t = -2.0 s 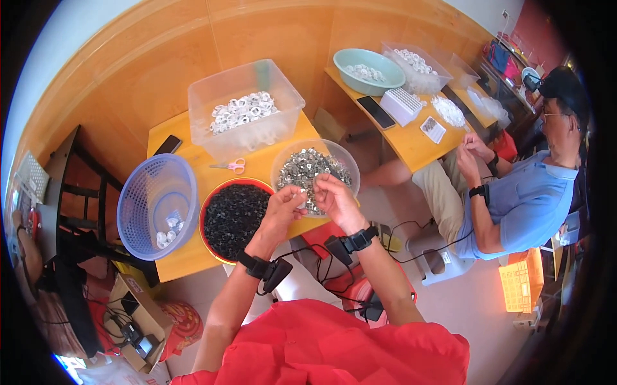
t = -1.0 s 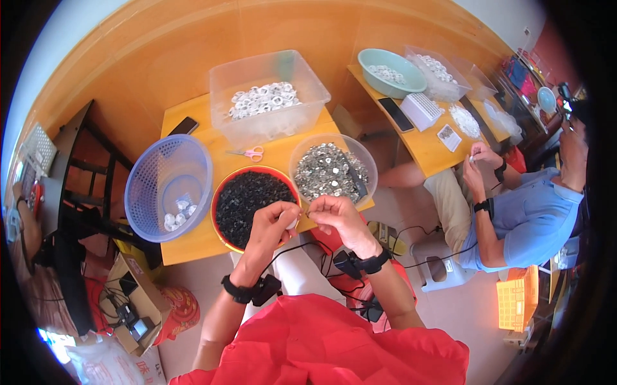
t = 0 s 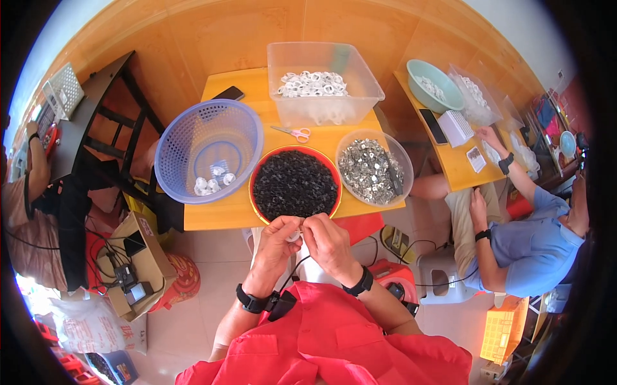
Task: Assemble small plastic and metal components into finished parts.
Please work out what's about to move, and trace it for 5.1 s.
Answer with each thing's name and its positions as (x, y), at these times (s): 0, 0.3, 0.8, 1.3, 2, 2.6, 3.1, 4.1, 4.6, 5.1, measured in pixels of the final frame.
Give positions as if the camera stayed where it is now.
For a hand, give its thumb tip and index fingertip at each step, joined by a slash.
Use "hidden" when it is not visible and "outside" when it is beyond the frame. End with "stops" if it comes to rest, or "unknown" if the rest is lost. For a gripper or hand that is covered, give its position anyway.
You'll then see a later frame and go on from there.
white round plastic housing: (293, 235) (301, 228) (305, 236) (307, 239) (310, 240) (316, 236) (307, 238) (303, 238) (298, 242) (287, 240)
small metal contact: (301, 227) (314, 227) (308, 236) (309, 239) (313, 237) (316, 236) (307, 238) (303, 238) hidden hidden
left hand: (293, 221)/(299, 221) (288, 220)/(306, 212) (295, 237)/(304, 222) (298, 240)/(307, 225) (306, 247)/(312, 229) (311, 245)/(316, 229) (301, 241)/(304, 230) (299, 238)/(301, 230) (295, 242)/(298, 235) (287, 239)/(287, 233)
right hand: (308, 227)/(308, 225) (318, 230)/(323, 227) (315, 243)/(319, 238) (315, 244)/(315, 238) (314, 245)/(317, 243) (313, 239)/(322, 231) (314, 236)/(312, 233) (310, 236)/(309, 235) (304, 242)/(304, 241) (295, 243)/(294, 242)

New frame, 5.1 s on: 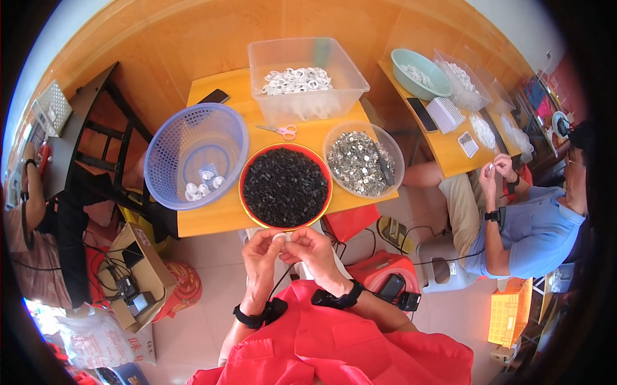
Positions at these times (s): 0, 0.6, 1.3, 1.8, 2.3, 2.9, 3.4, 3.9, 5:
white round plastic housing: (281, 239) (254, 238) (264, 236) (267, 238) (268, 240) (269, 242) (275, 237) stops
small black plastic insert: hidden hidden (298, 201) (301, 212) (295, 217) (285, 230) (282, 233) (282, 234) (280, 227)
left hand: (280, 238)/(279, 231) (254, 233)/(254, 229) (266, 232)/(265, 228) (268, 233)/(267, 228) (268, 236)/(268, 231) (269, 238)/(271, 230) (269, 240)/(277, 225) (274, 241)/(277, 224) (274, 237)/(275, 227)
right hand: (289, 241)/(288, 241) (292, 192)/(291, 186) (304, 202)/(295, 192) (305, 210)/(299, 206) (303, 216)/(291, 214) (294, 230)/(288, 226) (289, 238)/(287, 234) (289, 236)/(289, 232) (283, 230)/(286, 222)

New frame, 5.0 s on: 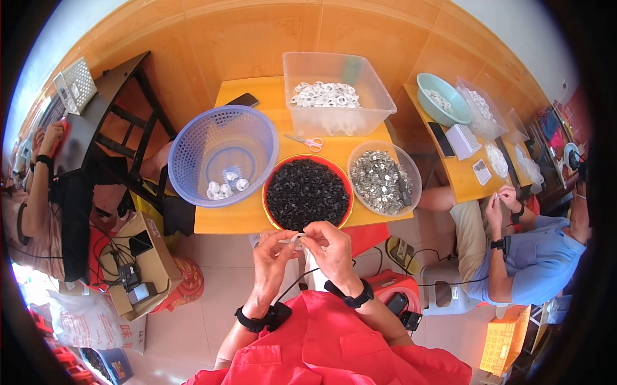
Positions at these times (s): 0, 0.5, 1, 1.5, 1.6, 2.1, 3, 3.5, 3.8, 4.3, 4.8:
white round plastic housing: (297, 242) (297, 249) (297, 245) (299, 247) (299, 247) (302, 251) (308, 249) (294, 242) (306, 179) hidden hidden
left hand: (293, 244)/(295, 234) (293, 248)/(297, 242) (291, 248)/(296, 240) (295, 250)/(297, 246) (295, 250)/(297, 246) (293, 256)/(291, 252) (300, 257)/(297, 258) (292, 250)/(285, 248) (274, 236)/(266, 225) (239, 223)/(229, 198) (235, 222)/(232, 202)
right hand: (303, 238)/(307, 230) (300, 247)/(302, 238) (300, 249)/(304, 240) (301, 249)/(304, 246) (300, 248)/(305, 246) (305, 258)/(312, 254) (313, 255)/(321, 249) (297, 248)/(299, 242) (313, 175)/(315, 175) (250, 170)/(241, 165) (248, 194)/(244, 191)

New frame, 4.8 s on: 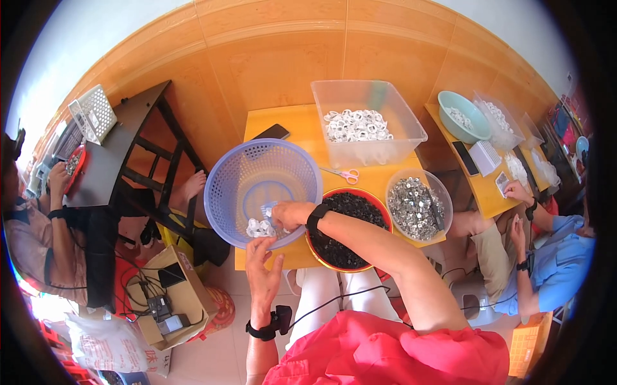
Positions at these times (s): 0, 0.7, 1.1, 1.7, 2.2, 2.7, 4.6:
white round plastic housing: (293, 229) (316, 246) (332, 266) (357, 271) (358, 272) (344, 273) (358, 278)
left hand: (279, 258)/(276, 240) (294, 252)/(289, 232) (331, 266)/(327, 259) (356, 269)/(354, 263) (348, 274)/(352, 262) (335, 275)/(339, 264) (349, 284)/(352, 269)
right hand: (287, 227)/(281, 224) (324, 237)/(313, 234) (339, 259)/(332, 260) (367, 266)/(362, 263) (362, 270)/(360, 270) (407, 225)/(408, 221) (362, 288)/(363, 282)

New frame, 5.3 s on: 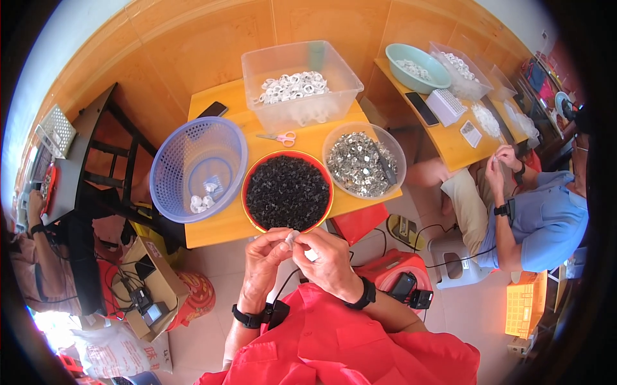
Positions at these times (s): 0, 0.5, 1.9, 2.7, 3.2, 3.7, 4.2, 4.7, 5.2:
white round plastic housing: (292, 239) (295, 239) (286, 242) (289, 243) (260, 243) (266, 244) (279, 235) (279, 230) (282, 225)
left hand: (286, 247)/(290, 233) (287, 243)/(292, 232) (283, 244)/(282, 236) (287, 246)/(286, 238) (261, 238)/(261, 235) (267, 240)/(267, 235) (280, 230)/(285, 225) (282, 224)/(286, 220) (284, 210)/(288, 205)
right hand: (299, 244)/(300, 240) (298, 239)/(300, 231) (290, 246)/(291, 239) (290, 243)/(293, 242) (302, 201)/(301, 196) (297, 196)/(297, 194) (295, 193)/(293, 193) (296, 191)/(295, 191) (300, 192)/(298, 186)

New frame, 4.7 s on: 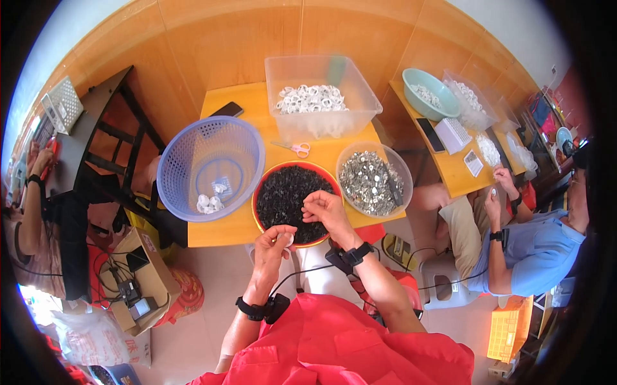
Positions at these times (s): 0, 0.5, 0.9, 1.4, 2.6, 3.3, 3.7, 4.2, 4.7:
white round plastic housing: (287, 240) (291, 235) (294, 232) (287, 230) (290, 233) (300, 232) (303, 233) (306, 234) (307, 239)
small black plastic insert: (304, 204) (307, 210) (302, 219) (299, 221) (308, 231) (305, 230) (306, 229) (308, 233) (310, 235)
left hand: (290, 234)/(294, 230) (294, 220)/(298, 216) (298, 224)/(301, 217) (296, 224)/(295, 222) (305, 236)/(303, 226) (303, 240)/(301, 223) (305, 241)/(303, 226) (307, 242)/(305, 226) (309, 246)/(307, 232)
right hand: (307, 203)/(305, 203) (312, 205)/(310, 199) (310, 218)/(308, 213) (303, 223)/(300, 219) (314, 235)/(314, 231) (308, 233)/(311, 230) (312, 232)/(314, 229) stops

